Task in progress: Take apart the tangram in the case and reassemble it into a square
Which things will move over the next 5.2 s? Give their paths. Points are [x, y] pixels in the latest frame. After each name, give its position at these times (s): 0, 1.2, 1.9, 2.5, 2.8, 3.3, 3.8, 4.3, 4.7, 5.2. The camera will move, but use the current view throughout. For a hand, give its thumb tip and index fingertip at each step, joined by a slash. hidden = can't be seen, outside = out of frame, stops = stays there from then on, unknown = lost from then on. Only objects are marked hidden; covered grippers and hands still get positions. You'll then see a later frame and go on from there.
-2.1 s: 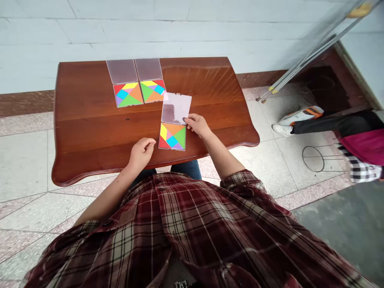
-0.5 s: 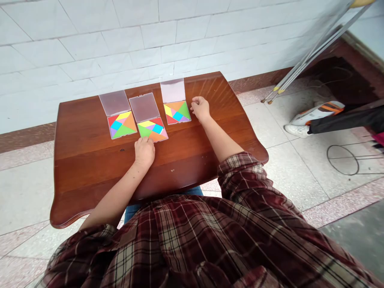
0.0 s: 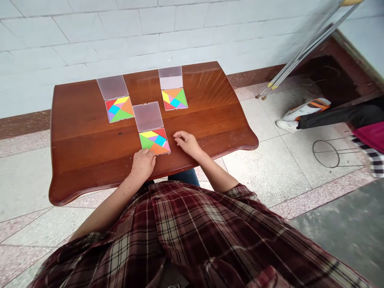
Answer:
blue square piece: [160, 141] [163, 146] [162, 147] [185, 138] [182, 142] stops
small purple triangle piece: [154, 139] [156, 145] [156, 145] [156, 145] [156, 145] [156, 145] [155, 145] [183, 136] stops
large green triangle piece: [146, 143] [149, 153] stops
left hand: [153, 157]/[153, 160] [159, 162]/[150, 144] [159, 162]/[150, 145] stops
right hand: [176, 140]/[174, 138] [167, 151]/[164, 143] [166, 148]/[165, 144] [190, 134]/[192, 135] [162, 145]/[161, 140] [160, 143]/[163, 141] [154, 141]/[156, 138] [186, 135]/[187, 132] [173, 152]/[165, 152] [171, 152]/[169, 153]

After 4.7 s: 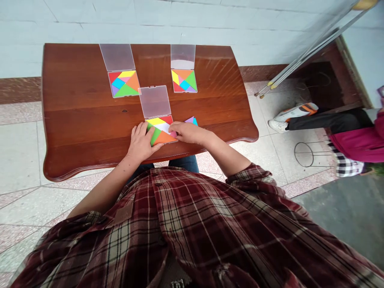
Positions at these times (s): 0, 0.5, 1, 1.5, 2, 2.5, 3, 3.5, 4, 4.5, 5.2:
small pink triangle piece: [173, 134] [174, 134] [175, 126] [188, 116] stops
yellow parallelogram piece: [155, 121] [155, 121] [155, 121] [155, 121] [155, 121] [152, 119] [199, 112] [199, 115] stops
right hand: [177, 136]/[169, 136] [175, 136]/[173, 137] [177, 125]/[175, 127] [193, 115]/[190, 115] [157, 124]/[153, 119] [158, 117]/[155, 118] [205, 111]/[200, 112] [167, 123]/[169, 117] stops

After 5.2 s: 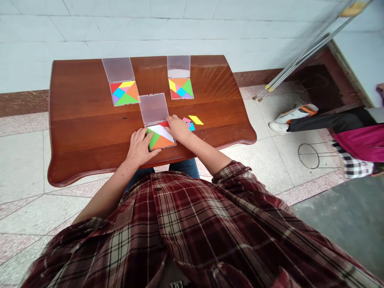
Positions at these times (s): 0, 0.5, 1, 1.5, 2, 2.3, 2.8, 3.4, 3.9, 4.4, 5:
red triangle piece: [164, 124] [164, 124] [164, 124] [165, 125] [168, 121] [174, 117] [202, 132] stops
large orange triangle piece: [162, 142] [162, 142] [162, 142] [162, 142] [162, 142] [162, 142] [162, 142] [161, 142] [165, 138] [207, 117] [204, 117]
right hand: [167, 127]/[168, 122] [166, 127]/[168, 123] [167, 127]/[168, 122] [167, 127]/[168, 123] [173, 124]/[171, 121] [178, 120]/[176, 121] [203, 134]/[204, 135] [164, 140]/[163, 134] [166, 136]/[171, 135] [209, 116]/[213, 117] [206, 119]/[206, 118]

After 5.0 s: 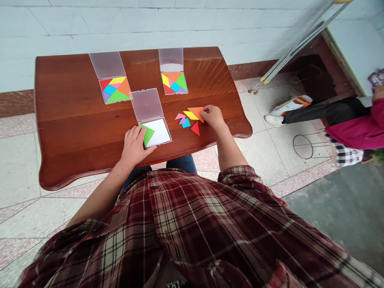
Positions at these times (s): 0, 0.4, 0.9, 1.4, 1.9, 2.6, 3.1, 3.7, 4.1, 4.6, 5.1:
large green triangle piece: [148, 134] [148, 134] [148, 134] [148, 134] [146, 137] [176, 112] [203, 108] stops
right hand: [201, 114]/[201, 114] [197, 113]/[195, 111] [191, 117]/[189, 114] [154, 131]/[151, 127] [146, 132]/[148, 132] [177, 110]/[182, 112] [209, 109]/[210, 110] [208, 110]/[209, 110] [208, 110]/[209, 111] stops

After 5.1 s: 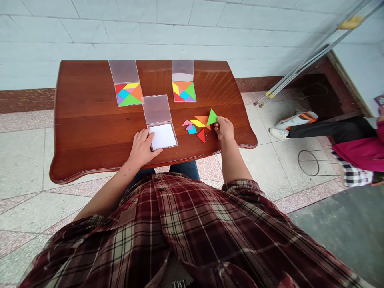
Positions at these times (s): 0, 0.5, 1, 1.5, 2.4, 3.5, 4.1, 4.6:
large orange triangle piece: [203, 119] [203, 119] [203, 119] [203, 119] [203, 119] [205, 119] [205, 120] [208, 112]
large green triangle piece: [212, 118] [213, 117] [191, 120] [185, 125] [172, 135] [178, 135] stops
right hand: [217, 118]/[219, 119] [217, 118]/[219, 119] [195, 115]/[193, 114] [168, 130]/[166, 130] [174, 131]/[169, 126] [204, 121]/[207, 115] [204, 124]/[207, 117] [210, 111]/[213, 110]

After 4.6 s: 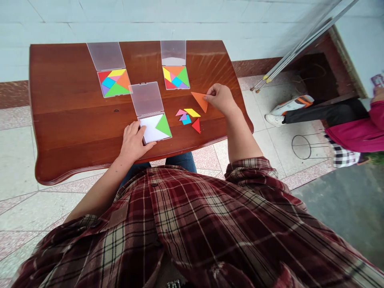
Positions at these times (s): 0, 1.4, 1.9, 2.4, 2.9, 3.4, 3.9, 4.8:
large orange triangle piece: [201, 100] [157, 133] [157, 135] [157, 136] [154, 136] [153, 138] [158, 135] [158, 135]
left hand: [154, 143]/[148, 129] [157, 143]/[145, 120] [157, 143]/[146, 121] [157, 143]/[147, 121] [157, 143]/[149, 126] [157, 143]/[148, 126] stops
right hand: [203, 99]/[206, 98] [157, 127]/[156, 127] [157, 129]/[154, 131] [158, 130]/[152, 128] [158, 136]/[149, 132] [158, 136]/[151, 135] [201, 112]/[198, 110] [193, 128]/[196, 124]

